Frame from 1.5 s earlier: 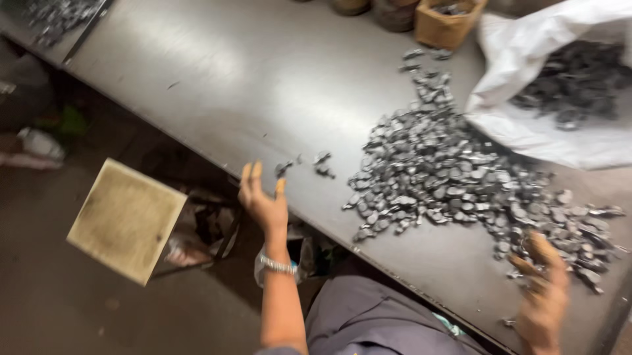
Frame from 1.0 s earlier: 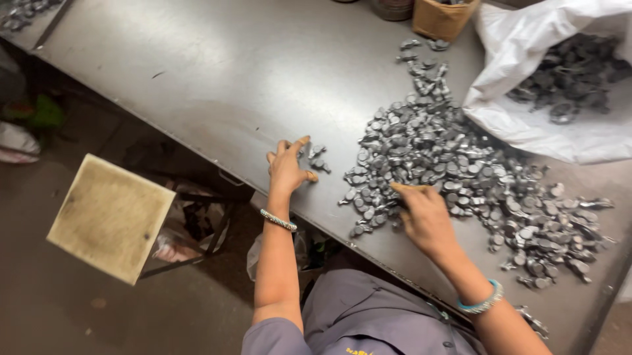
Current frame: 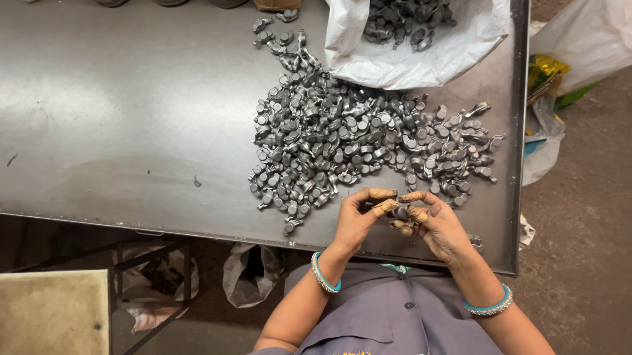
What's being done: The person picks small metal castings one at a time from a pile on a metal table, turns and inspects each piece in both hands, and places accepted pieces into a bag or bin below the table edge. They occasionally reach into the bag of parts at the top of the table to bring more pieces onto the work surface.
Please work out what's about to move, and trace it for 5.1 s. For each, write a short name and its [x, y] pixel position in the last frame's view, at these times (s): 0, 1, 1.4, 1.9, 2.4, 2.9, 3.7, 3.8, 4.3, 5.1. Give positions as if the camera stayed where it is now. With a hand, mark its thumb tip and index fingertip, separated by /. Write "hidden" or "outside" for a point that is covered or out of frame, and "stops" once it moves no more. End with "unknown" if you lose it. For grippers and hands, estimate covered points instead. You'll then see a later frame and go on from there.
small metal casting: hidden [411, 192] [409, 207] hidden hidden hidden hidden hidden hidden hidden
handful of metal castings: hidden hidden hidden [371, 222] [358, 222] [341, 182] [360, 206] [367, 211] [361, 224] [232, 295]
small metal casting: hidden hidden hidden hidden hidden hidden [396, 192] [400, 200] [389, 223] hidden
left hand: [392, 203]/[394, 192] [393, 213]/[385, 185] [396, 206]/[398, 209] [374, 185]/[388, 197] [361, 191]/[376, 197] [363, 175]/[357, 154] [379, 202]/[382, 191] [382, 204]/[387, 196] [376, 215]/[379, 207] [220, 272]/[221, 270]
right hand: [408, 203]/[401, 194] [414, 187]/[417, 172] [414, 196]/[406, 187] [411, 195]/[415, 170] [408, 201]/[404, 184] [369, 149]/[384, 108] [414, 198]/[410, 183] [419, 205]/[414, 188] [399, 224]/[401, 201] [417, 183]/[424, 166]

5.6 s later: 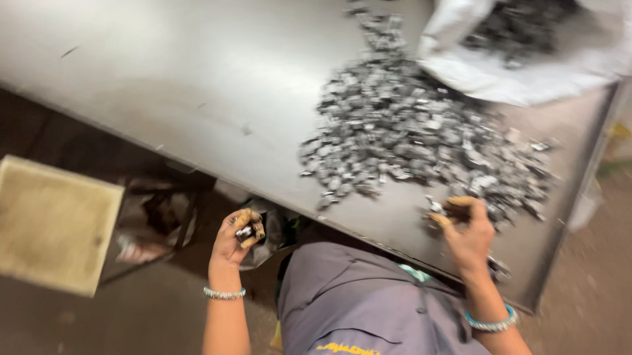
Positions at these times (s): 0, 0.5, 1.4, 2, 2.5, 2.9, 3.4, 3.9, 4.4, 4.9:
handful of metal castings: [247, 232] [390, 226] [389, 228] [396, 217] [388, 215] [378, 215] [387, 218] [388, 221] [403, 206] hidden
small metal casting: [436, 207] [441, 231] [447, 218] hidden hidden hidden hidden hidden hidden hidden
small metal casting: hidden hidden hidden hidden hidden hidden hidden [438, 192] [454, 203] [469, 161]
left hand: [251, 204]/[259, 208] [404, 200]/[415, 211] [397, 200]/[411, 216] [395, 187]/[415, 200] [387, 187]/[405, 196] [376, 188]/[395, 195] [388, 190]/[405, 196] [386, 190]/[406, 199] [402, 173]/[421, 182] [495, 88]/[487, 68]
right hand: [433, 211]/[453, 201] [453, 226]/[437, 219] [455, 216]/[444, 204] [431, 191]/[436, 164] [432, 224]/[436, 211] [428, 220]/[422, 200] [441, 223]/[440, 208] [433, 197]/[443, 185] [463, 202]/[451, 187] [480, 164]/[473, 149]

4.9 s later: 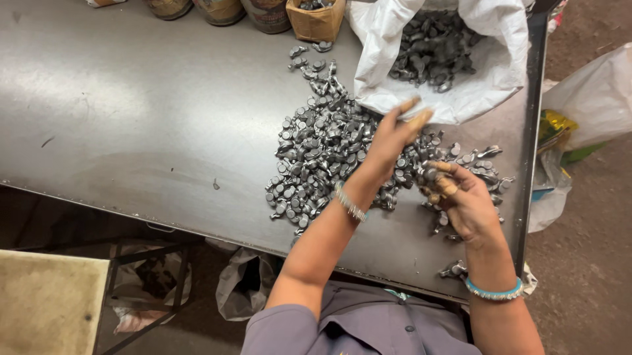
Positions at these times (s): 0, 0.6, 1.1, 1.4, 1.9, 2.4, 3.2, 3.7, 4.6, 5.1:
small metal casting: hidden hidden [407, 244] [405, 243] [421, 239] [425, 246] hidden hidden hidden hidden
left hand: [430, 109]/[423, 92] [292, 259]/[294, 250] [224, 261]/[223, 260] [278, 236]/[263, 227] [344, 248]/[334, 221] [396, 254]/[389, 225] [230, 293]/[223, 293] [217, 224]/[213, 232] [372, 235]/[374, 224] [379, 224]/[389, 227]
right hand: [440, 176]/[431, 163] [391, 208]/[389, 193] [414, 253]/[407, 238] [413, 249]/[405, 233] [427, 241]/[425, 227] [433, 251]/[427, 235] [418, 224]/[424, 214] [425, 227]/[426, 222] [412, 221]/[414, 204] [415, 245]/[408, 229]

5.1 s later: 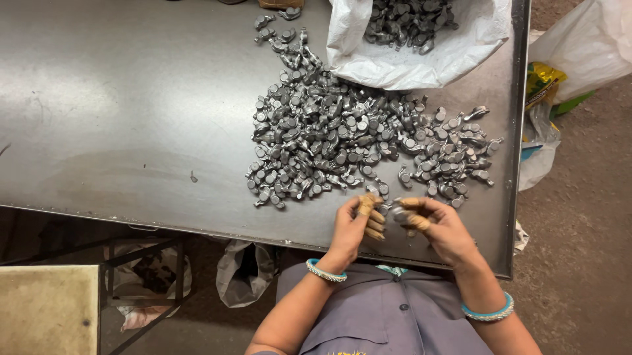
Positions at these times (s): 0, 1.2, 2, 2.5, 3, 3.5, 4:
handful of metal castings: [359, 211] [368, 223] [360, 226] [366, 223] [354, 218] [367, 224] [336, 218]
left hand: [370, 199]/[380, 200] [361, 196]/[383, 205] [371, 210]/[377, 206] [356, 193]/[379, 200] [342, 190]/[365, 193] [356, 197]/[381, 199] [329, 192]/[347, 193]
right hand: [407, 216]/[399, 200] [397, 202]/[393, 184] [415, 206]/[418, 191] [404, 205]/[395, 188] [413, 199]/[411, 185] [408, 209]/[397, 195] [381, 220]/[373, 206]

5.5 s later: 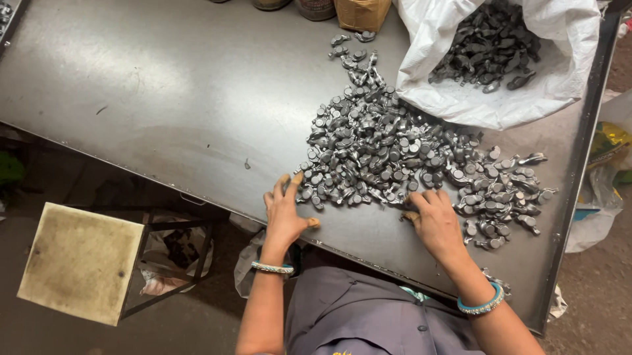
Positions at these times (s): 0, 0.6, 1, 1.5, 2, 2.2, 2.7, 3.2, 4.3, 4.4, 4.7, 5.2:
small metal casting: [405, 206] [426, 238] [450, 242] [424, 250] hidden hidden hidden hidden hidden hidden hidden hidden
small metal casting: hidden hidden hidden hidden hidden hidden hidden hidden [442, 252] [426, 263] hidden hidden
small metal casting: hidden hidden hidden hidden hidden hidden hidden hidden hidden hidden [407, 230] [404, 248]
left hand: [316, 222]/[301, 173] [350, 227]/[340, 199] [391, 237]/[389, 208] [419, 256]/[420, 234] [292, 258]/[289, 254] [252, 269]/[243, 270] [233, 271]/[224, 269] [307, 220]/[308, 209] [414, 247]/[420, 235] [415, 255]/[420, 242] [367, 252]/[360, 248] [251, 273]/[236, 273]
right hand: [409, 215]/[410, 200] [434, 237]/[429, 221] [459, 245]/[441, 226] [435, 260]/[427, 246] [422, 263]/[430, 241] [424, 271]/[435, 251] [437, 264]/[448, 251] [451, 251]/[438, 238] [455, 251]/[440, 242] [434, 261]/[429, 248] [412, 256]/[423, 231] [406, 263]/[417, 244]

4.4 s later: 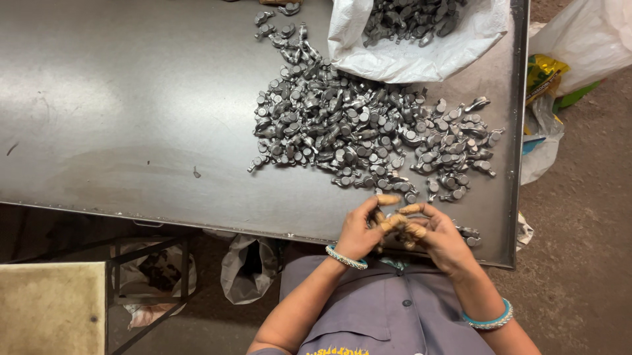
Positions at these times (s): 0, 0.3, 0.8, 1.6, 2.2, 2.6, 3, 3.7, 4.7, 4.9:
small metal casting: hidden [378, 199] [380, 217] [410, 212] hidden hidden hidden hidden hidden hidden
small metal casting: hidden hidden hidden hidden [412, 202] [406, 211] [414, 217] hidden hidden hidden
left hand: [391, 221]/[392, 207] [344, 230]/[337, 228] [238, 279]/[222, 283] [234, 208]/[244, 203] [374, 198]/[375, 190] [367, 197]/[362, 183] [370, 203]/[364, 192] [383, 210]/[380, 198] [353, 182]/[364, 189] [356, 188]/[370, 188]
right hand: [410, 222]/[402, 211] [388, 222]/[394, 196] [384, 230]/[391, 210] [419, 204]/[399, 205] [407, 215]/[415, 193] [399, 223]/[416, 207] [422, 223]/[423, 212] [428, 217]/[419, 207] [409, 225]/[411, 205] [414, 216]/[416, 202]

